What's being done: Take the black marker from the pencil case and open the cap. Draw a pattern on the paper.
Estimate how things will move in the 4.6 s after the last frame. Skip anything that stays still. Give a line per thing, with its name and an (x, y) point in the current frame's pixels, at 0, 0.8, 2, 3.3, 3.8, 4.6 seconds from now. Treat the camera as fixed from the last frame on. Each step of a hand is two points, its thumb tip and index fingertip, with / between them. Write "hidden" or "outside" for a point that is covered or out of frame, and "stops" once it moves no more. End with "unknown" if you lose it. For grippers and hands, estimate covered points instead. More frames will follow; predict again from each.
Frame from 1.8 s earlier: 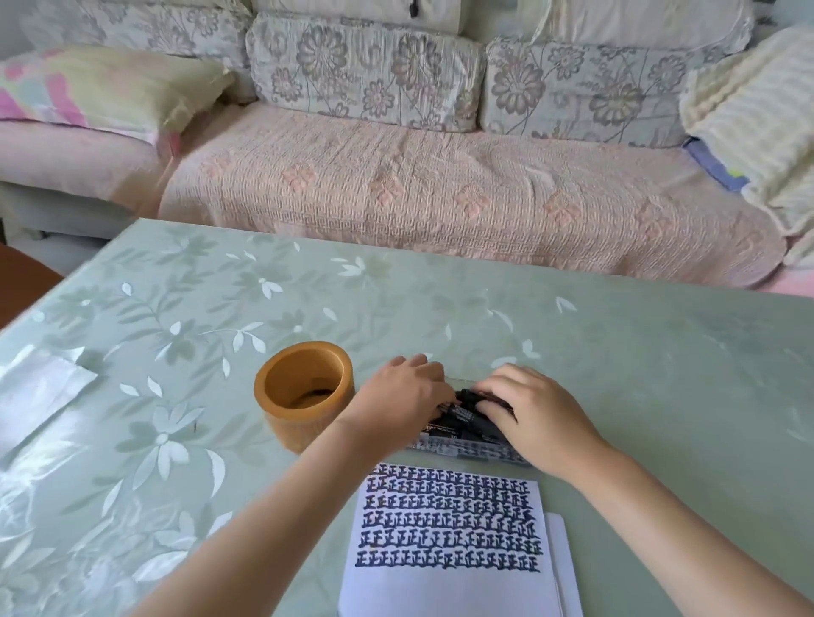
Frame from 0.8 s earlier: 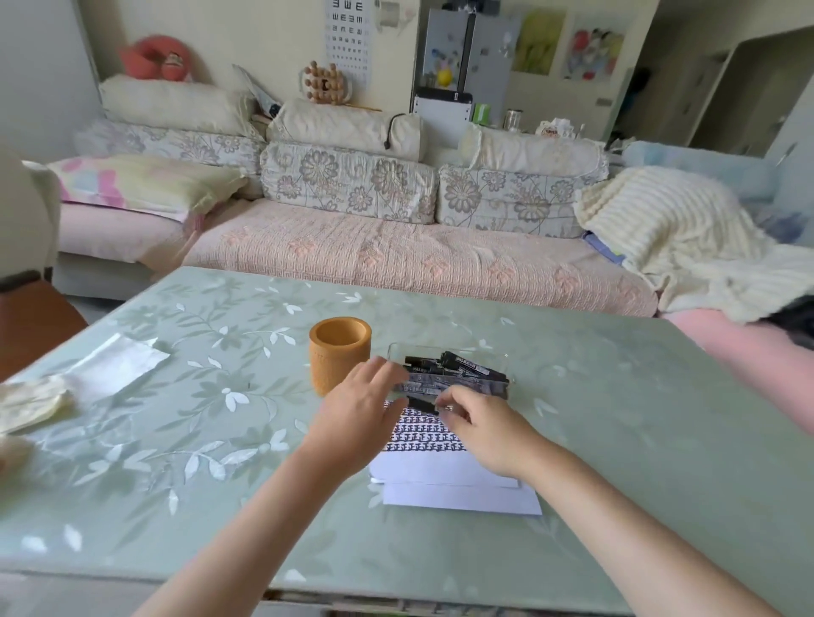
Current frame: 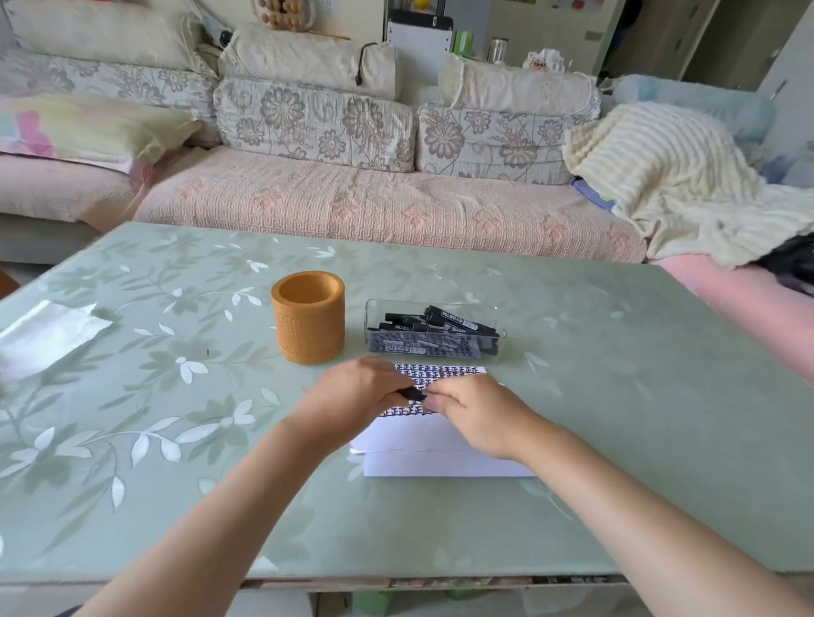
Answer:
black marker: (427, 397) (415, 400) (410, 417) (404, 427) (418, 384) (398, 375)
black marker cap: (408, 394) (331, 405) (328, 404) (328, 404) (332, 395) (338, 381)
left hand: (408, 394)/(408, 394) (338, 408)/(338, 395) (356, 457)/(358, 445) (356, 455)/(357, 444) (343, 425)/(350, 417) (333, 388)/(334, 380)
right hand: (425, 395)/(429, 416) (428, 400)/(383, 386) (371, 422)/(386, 421) (371, 434)/(385, 428) (384, 390)/(373, 382) (411, 378)/(391, 364)

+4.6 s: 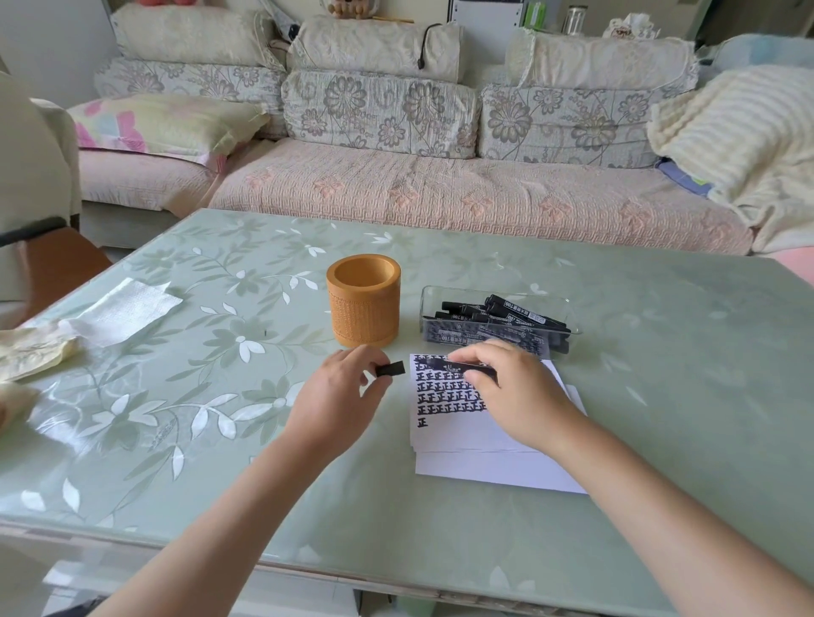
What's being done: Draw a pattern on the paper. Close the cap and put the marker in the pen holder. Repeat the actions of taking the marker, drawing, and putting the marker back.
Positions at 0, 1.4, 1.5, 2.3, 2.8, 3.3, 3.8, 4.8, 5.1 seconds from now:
black marker: (455, 368) (429, 363) (430, 339) (358, 280) (385, 278) stops
black marker cap: (390, 369) (404, 358) (409, 331) (356, 263) (385, 259) stops
black marker: (524, 313) (524, 313) (524, 313) (524, 313) (513, 309) (513, 305) (455, 352) (479, 368) (467, 385)
black marker cap: hidden hidden hidden hidden hidden hidden hidden (456, 357) (444, 382)
left hand: (385, 377)/(387, 368) (399, 366)/(401, 349) (387, 362)/(386, 337) (378, 317)/(333, 277) (377, 327)/(333, 293) (429, 398)/(418, 355) (426, 358)/(425, 322) (435, 368)/(435, 350) (445, 388)/(455, 376)
right hand: (469, 371)/(448, 355) (430, 362)/(416, 355) (432, 340)/(418, 332) (366, 270)/(365, 262) (528, 301)/(516, 296) (518, 303)/(517, 300) (467, 357)/(451, 341) (476, 369)/(462, 355) (465, 387)/(472, 397)

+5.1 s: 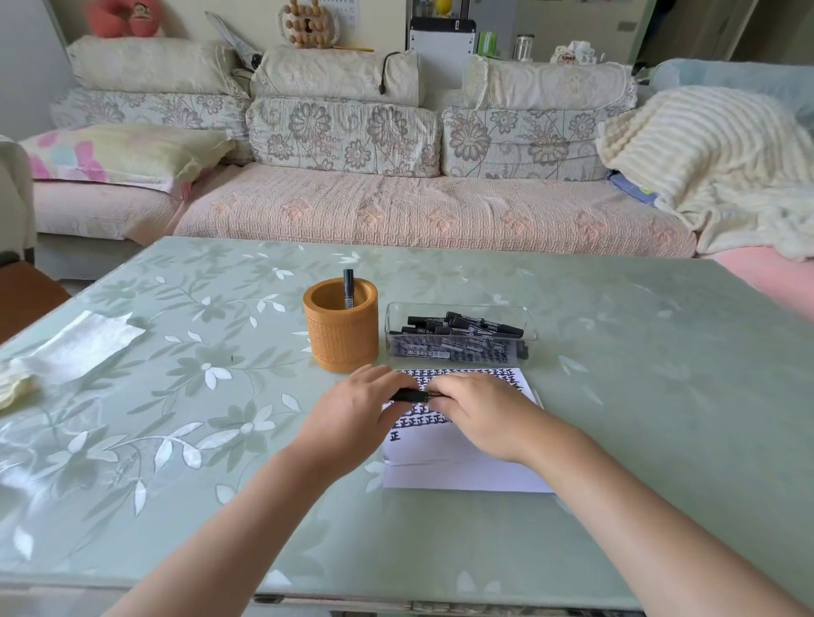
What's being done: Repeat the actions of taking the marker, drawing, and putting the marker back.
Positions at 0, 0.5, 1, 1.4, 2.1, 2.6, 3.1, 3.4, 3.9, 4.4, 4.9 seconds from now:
black marker: (429, 396) (424, 388) (421, 389) (439, 386) (434, 414) (450, 416) (445, 427) (446, 429) (449, 426) (454, 423) (452, 387)
black marker cap: (407, 394) (404, 389) (383, 393) (363, 403) (361, 405) stops
left hand: (409, 400)/(418, 388) (406, 388)/(402, 395) (381, 393)/(380, 400) (369, 402)/(369, 395) (385, 461)/(392, 451) (385, 462)/(390, 459) (386, 462)/(389, 458) (387, 462)/(390, 459) (387, 462)/(390, 459) (387, 463)/(390, 459) (364, 417)/(373, 408)
right hand: (428, 398)/(436, 407) (428, 394)/(428, 388) (434, 395)/(427, 385) (445, 393)/(419, 378) (412, 415)/(410, 396) (420, 423)/(428, 423) (415, 430)/(428, 433) (417, 434)/(431, 432) (418, 434)/(432, 434) (421, 430)/(435, 429) (423, 397)/(408, 376)

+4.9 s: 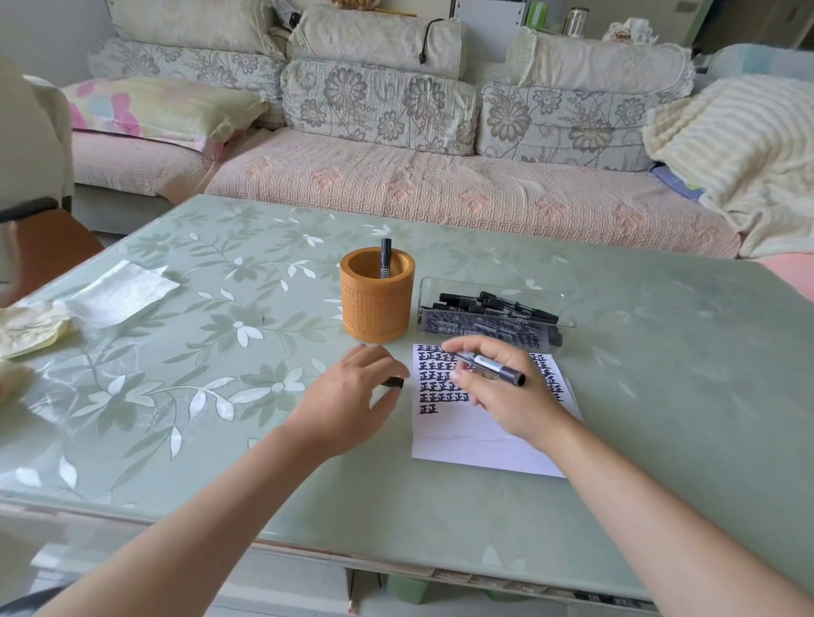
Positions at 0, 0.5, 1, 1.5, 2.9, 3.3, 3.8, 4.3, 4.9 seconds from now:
black marker: (488, 365) (462, 359) (454, 374) (445, 373) (397, 223) (379, 250) (378, 266) stops
black marker cap: (393, 382) (391, 368) (405, 367) (412, 370) (388, 197) (377, 224) (373, 248) stops
black marker: (518, 308) (518, 308) (518, 308) (518, 308) (518, 308) (518, 308) (509, 305) (499, 302) (459, 345)
left hand: (396, 388)/(406, 379) (390, 371)/(394, 363) (403, 373)/(410, 367) (408, 370)/(415, 368) (400, 358)/(412, 345) (406, 363)/(416, 342) (423, 359)/(428, 344) (423, 359)/(426, 351) (436, 348)/(439, 324)
right hand: (457, 373)/(444, 351) (465, 376)/(466, 362) (456, 382)/(448, 366) (441, 389)/(438, 364) (393, 220)/(392, 209) (377, 243)/(379, 242) (466, 282)/(452, 279) (481, 299)/(481, 297) (465, 342)/(438, 315)

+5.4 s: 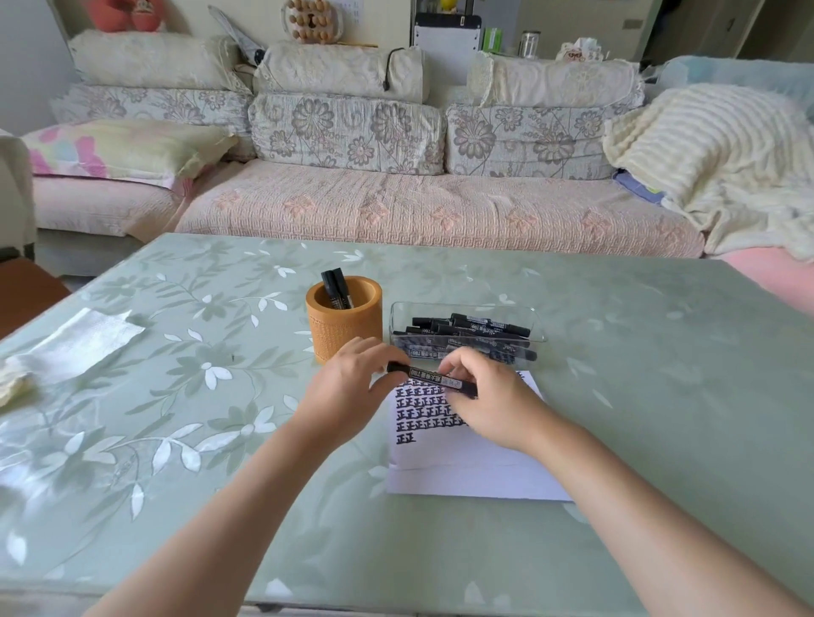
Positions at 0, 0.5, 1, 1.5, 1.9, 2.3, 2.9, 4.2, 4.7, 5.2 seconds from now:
black marker: (431, 378) (446, 365) (430, 395) (421, 395) (416, 397) (421, 395) (447, 396) (469, 414) (464, 426) (465, 434)
black marker cap: (466, 388) (460, 334) (409, 393) (404, 394) (402, 396) (401, 395) (369, 394) (368, 402) stops
left hand: (403, 372)/(408, 364) (433, 406)/(426, 405) (420, 392)/(422, 385) (408, 396)/(406, 395) (407, 394)/(402, 395) (403, 391)/(401, 400) (372, 390)/(377, 390) (396, 461)/(396, 456) stops
right hand: (449, 393)/(439, 375) (443, 358)/(436, 360) (437, 390)/(434, 403) (428, 399)/(416, 392) (422, 396)/(422, 410) (424, 398)/(420, 393) (446, 396)/(436, 381) (429, 422)/(441, 423) (424, 430)/(445, 432) (429, 438)/(449, 437)

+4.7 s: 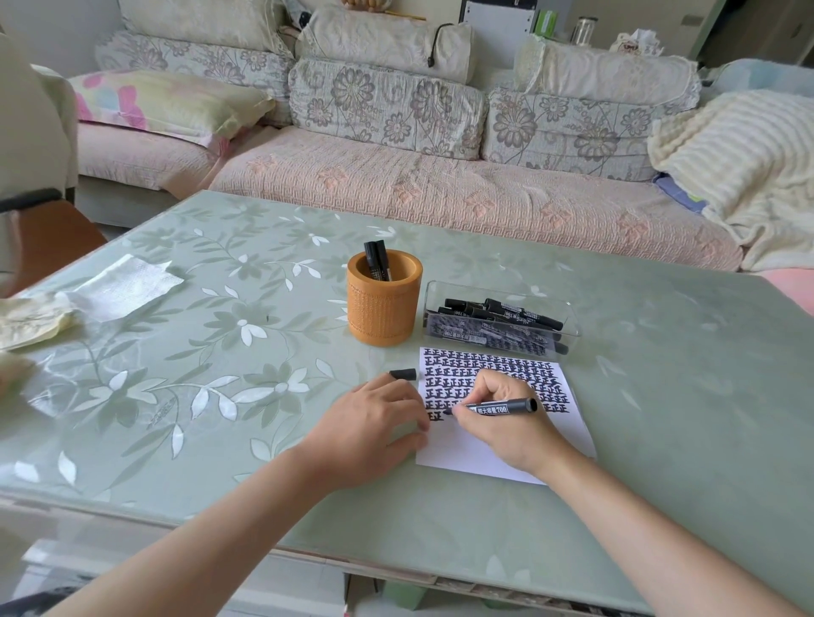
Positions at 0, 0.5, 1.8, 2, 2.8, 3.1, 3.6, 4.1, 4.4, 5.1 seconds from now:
black marker: (496, 408) (497, 415) (507, 380) (493, 382) (468, 366) (462, 372) (450, 364) (450, 294) (405, 217) (380, 271)
black marker cap: (403, 374) (403, 374) (404, 374) (404, 374) (418, 363) (429, 368) (424, 361) (425, 280) (406, 184) (375, 257)
left hand: (426, 434)/(426, 429) (426, 432)/(425, 428) (417, 387)/(422, 384) (405, 375)/(406, 356) (411, 367)/(422, 361) (426, 369)/(432, 367) (425, 357)/(421, 365) (409, 358)/(419, 342) (418, 358)/(430, 351) (422, 362)/(432, 349)
right hand: (455, 408)/(476, 411) (460, 415)/(480, 417) (476, 374)/(460, 370) (497, 381)/(451, 361) (479, 367)/(465, 360) (462, 384)/(454, 367) (444, 364)/(440, 365) (449, 293)/(438, 285) (405, 213)/(403, 207) (454, 273)/(443, 269)

